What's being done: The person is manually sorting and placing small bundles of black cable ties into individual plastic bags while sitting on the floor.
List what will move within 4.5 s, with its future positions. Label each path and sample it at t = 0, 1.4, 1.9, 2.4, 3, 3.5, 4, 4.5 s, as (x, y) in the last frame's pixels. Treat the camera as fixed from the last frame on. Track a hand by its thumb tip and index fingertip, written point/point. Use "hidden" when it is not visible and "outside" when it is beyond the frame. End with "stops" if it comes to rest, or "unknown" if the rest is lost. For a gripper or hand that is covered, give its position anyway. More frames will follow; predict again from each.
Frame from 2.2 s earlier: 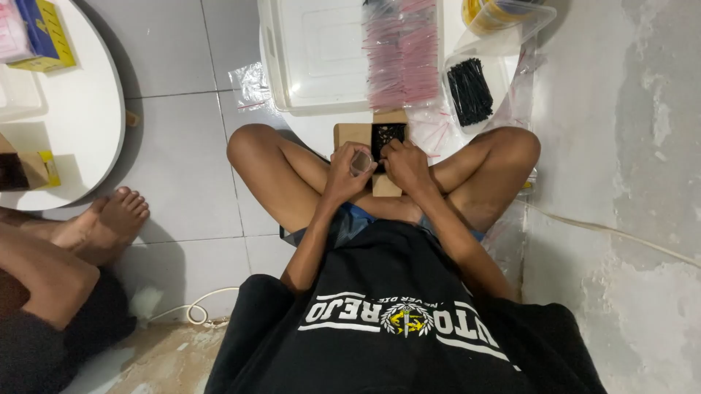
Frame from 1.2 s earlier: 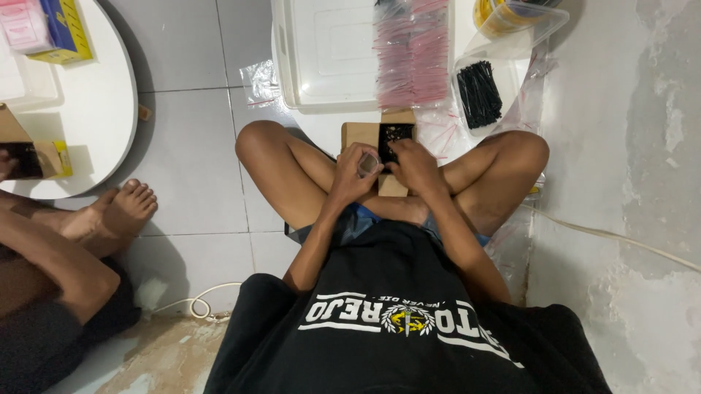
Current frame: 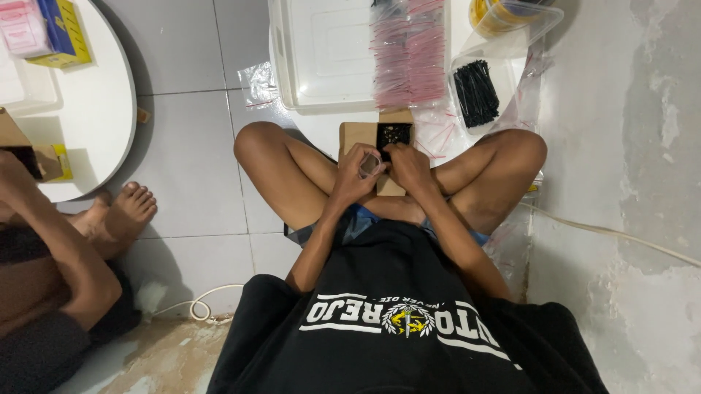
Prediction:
small clear zip bag: (369, 164) (361, 166) (367, 166) (379, 167) (355, 170) (365, 167) (373, 165) (355, 167)
left hand: (386, 165)/(379, 157) (374, 171)/(369, 156) (382, 168)/(376, 158) (392, 171)/(388, 158) (371, 171)/(362, 161) (381, 168)/(373, 157) (387, 169)/(380, 157) (369, 171)/(363, 157)
right hand: (389, 166)/(387, 151) (396, 168)/(398, 158) (404, 169)/(403, 167) (398, 163)/(390, 148) (386, 169)/(386, 148) (387, 163)/(385, 160) (387, 161)/(387, 153) (389, 167)/(388, 154)

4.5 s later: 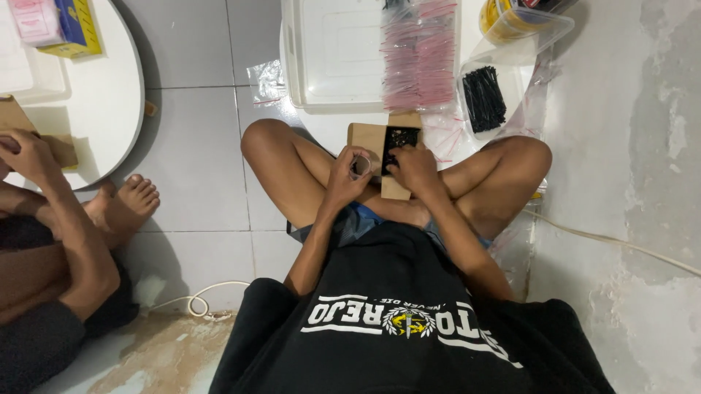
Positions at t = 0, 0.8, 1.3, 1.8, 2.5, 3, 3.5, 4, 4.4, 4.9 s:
small clear zip bag: (360, 166) (375, 166) (377, 168) (372, 169) (413, 0) outside (432, 6) (440, 7) stops
small clear zip bag: hidden hidden hidden hidden hidden hidden hidden hidden (465, 154) (449, 147)
left hand: (373, 170)/(368, 156) (390, 167)/(384, 156) (392, 172)/(388, 157) (386, 173)/(370, 160) (340, 160)/(337, 154) (341, 161)/(337, 152) (341, 163)/(338, 152) (362, 171)/(359, 164) (381, 173)/(380, 170) (397, 188)/(400, 184)
right hand: (393, 167)/(392, 154) (406, 157)/(403, 153) (383, 164)/(381, 152) (375, 173)/(375, 167) outside outside (406, 18)/outside (469, 124)/(467, 115) (464, 152)/(466, 142) (455, 169)/(451, 154)

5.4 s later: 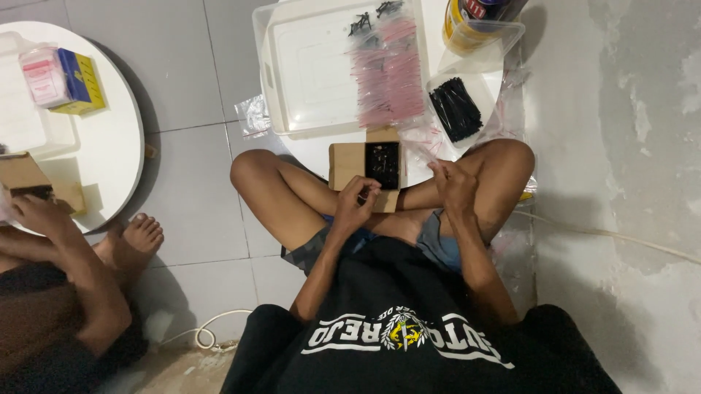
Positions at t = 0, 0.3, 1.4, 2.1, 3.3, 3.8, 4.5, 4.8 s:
small clear zip bag: (423, 151) (431, 154) (379, 204) (368, 198) (348, 184) stops
left hand: (378, 190)/(380, 186) (384, 191)/(387, 188) (368, 192)/(380, 184) (364, 188)/(361, 169) (367, 185)/(355, 174) stops
right hand: (428, 165)/(435, 163) (439, 154)/(440, 159) (380, 196)/(392, 182) (380, 202)/(382, 202) (408, 170)/(412, 166) (386, 170)/(386, 154) (369, 159)/(372, 152) (371, 161)/(373, 158)

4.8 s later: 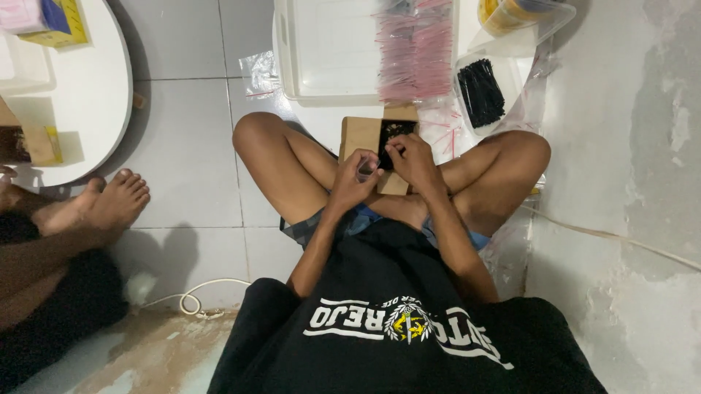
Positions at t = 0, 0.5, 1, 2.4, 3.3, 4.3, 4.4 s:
right hand: (390, 147)/(391, 144) (392, 167)/(387, 156) (391, 165)/(390, 144) (397, 160)/(392, 149) (403, 153)/(403, 145) (385, 165)/(382, 161) (383, 164)/(380, 159)

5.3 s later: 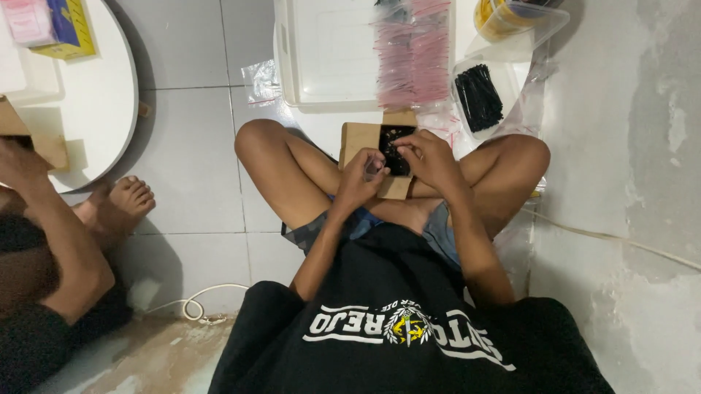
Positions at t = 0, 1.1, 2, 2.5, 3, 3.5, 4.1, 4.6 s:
small clear zip bag: (372, 169) (373, 171) (361, 167) (352, 165) outside outside stops
left hand: (387, 171)/(382, 160) (390, 172)/(384, 161) (383, 178)/(360, 152) (380, 183)/(336, 136) (301, 164)/(296, 153) (310, 160)/(305, 145) (312, 160)/(305, 147) (333, 170)/(327, 160)
right hand: (402, 151)/(397, 143) (406, 159)/(402, 146) (360, 179)/(364, 171) (366, 164)/(351, 145) outside (443, 2)/(447, 4) (407, 41)/(414, 3) (439, 169)/(466, 146)

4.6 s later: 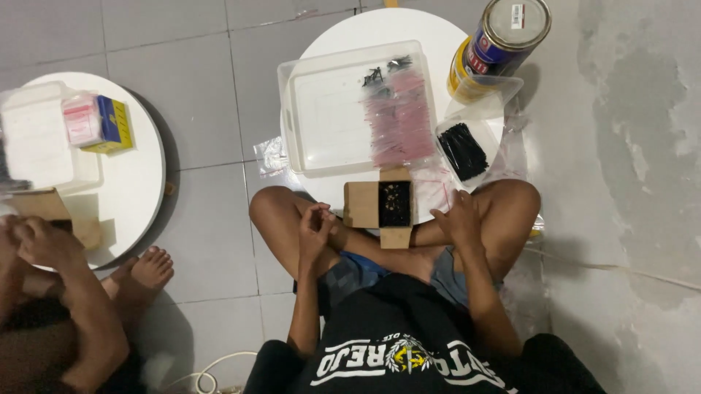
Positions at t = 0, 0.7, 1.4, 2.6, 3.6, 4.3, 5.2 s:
small clear zip bag: (440, 197) (406, 225) (390, 224) (379, 221) (374, 213) (383, 213) (372, 219)
left hand: (335, 216)/(330, 209) (401, 221)/(402, 199) (392, 225)/(384, 203) (387, 227)/(380, 210) (388, 211)/(382, 197) (396, 214)/(391, 200) (385, 220)/(379, 209)
right hand: (432, 212)/(453, 191) (420, 224)/(420, 220) (400, 234)/(403, 230) (393, 226)/(384, 216) (399, 209)/(398, 207) (402, 196)/(397, 190) (392, 219)/(388, 208)

